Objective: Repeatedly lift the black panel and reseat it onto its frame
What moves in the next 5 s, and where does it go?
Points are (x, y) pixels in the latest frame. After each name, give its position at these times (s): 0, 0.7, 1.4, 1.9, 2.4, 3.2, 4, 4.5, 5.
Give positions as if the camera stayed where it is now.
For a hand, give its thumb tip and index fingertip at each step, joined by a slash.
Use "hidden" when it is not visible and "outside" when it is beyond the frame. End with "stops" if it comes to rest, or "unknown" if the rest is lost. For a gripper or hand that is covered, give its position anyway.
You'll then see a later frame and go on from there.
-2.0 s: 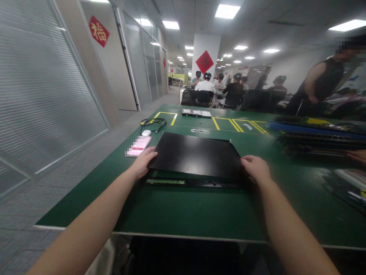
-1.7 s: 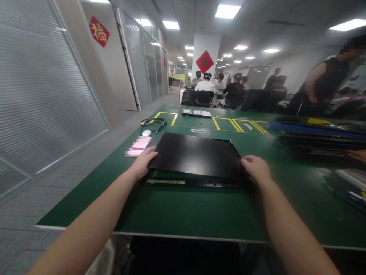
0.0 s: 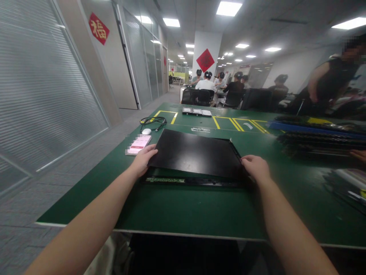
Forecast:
left hand: (160, 151)/(162, 147) (160, 156)/(158, 154) (157, 159)/(158, 157) (159, 159)/(158, 158) (160, 159)/(160, 158) (164, 173)/(166, 158) (161, 175)/(166, 159) (163, 171)/(164, 159) (160, 159)/(159, 153)

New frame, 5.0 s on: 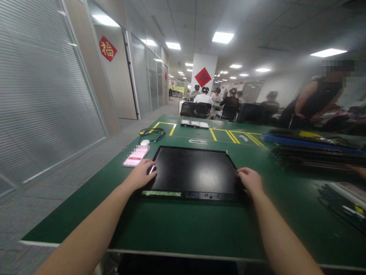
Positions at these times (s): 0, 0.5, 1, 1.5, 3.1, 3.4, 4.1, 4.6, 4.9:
left hand: (157, 171)/(157, 165) (156, 170)/(157, 164) (154, 171)/(155, 165) (151, 171)/(156, 165) (156, 169)/(157, 163) (157, 168)/(157, 162) (143, 179)/(151, 172) unknown

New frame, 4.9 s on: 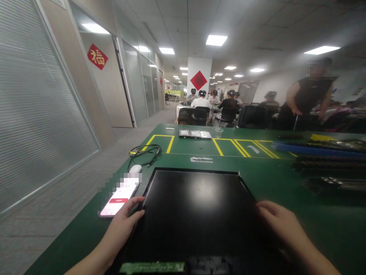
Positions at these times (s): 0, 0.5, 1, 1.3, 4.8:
black flat display panel: (197, 210) (196, 210) (196, 209) (197, 210) (292, 192)
left hand: (144, 208)/(144, 199) (144, 206)/(140, 200) (147, 209)/(142, 192) (150, 215)/(148, 198) outside/(171, 231)
right hand: (260, 207)/(255, 208) (258, 212)/(254, 212) (258, 209)/(254, 212) (258, 210)/(254, 211) (308, 217)/(319, 212)

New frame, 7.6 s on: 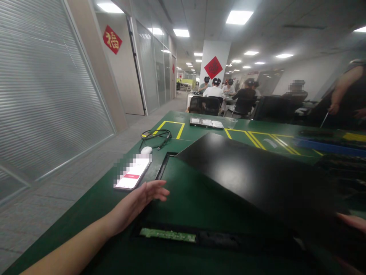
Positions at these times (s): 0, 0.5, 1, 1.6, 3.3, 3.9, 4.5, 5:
black flat display panel: (260, 180) (227, 203) (197, 189) (198, 187) (206, 187) stops
left hand: (148, 181)/(167, 184) (148, 205)/(163, 186) (132, 176)/(138, 164) (147, 179)/(147, 168) (159, 183)/(159, 172) (158, 190)/(160, 173) (160, 193)/(159, 175) (160, 193)/(160, 174)
right hand: (329, 218)/(336, 218) (326, 224)/(325, 221) (291, 206)/(273, 193) (285, 205)/(287, 200) (283, 203)/(287, 209) (276, 205)/(276, 211) stops

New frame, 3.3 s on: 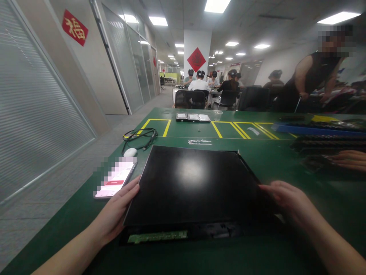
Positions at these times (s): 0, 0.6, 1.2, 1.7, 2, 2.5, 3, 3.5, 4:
left hand: (145, 185)/(146, 174) (144, 193)/(147, 175) (147, 196)/(146, 177) stops
right hand: (266, 185)/(269, 190) (260, 189)/(261, 194) stops

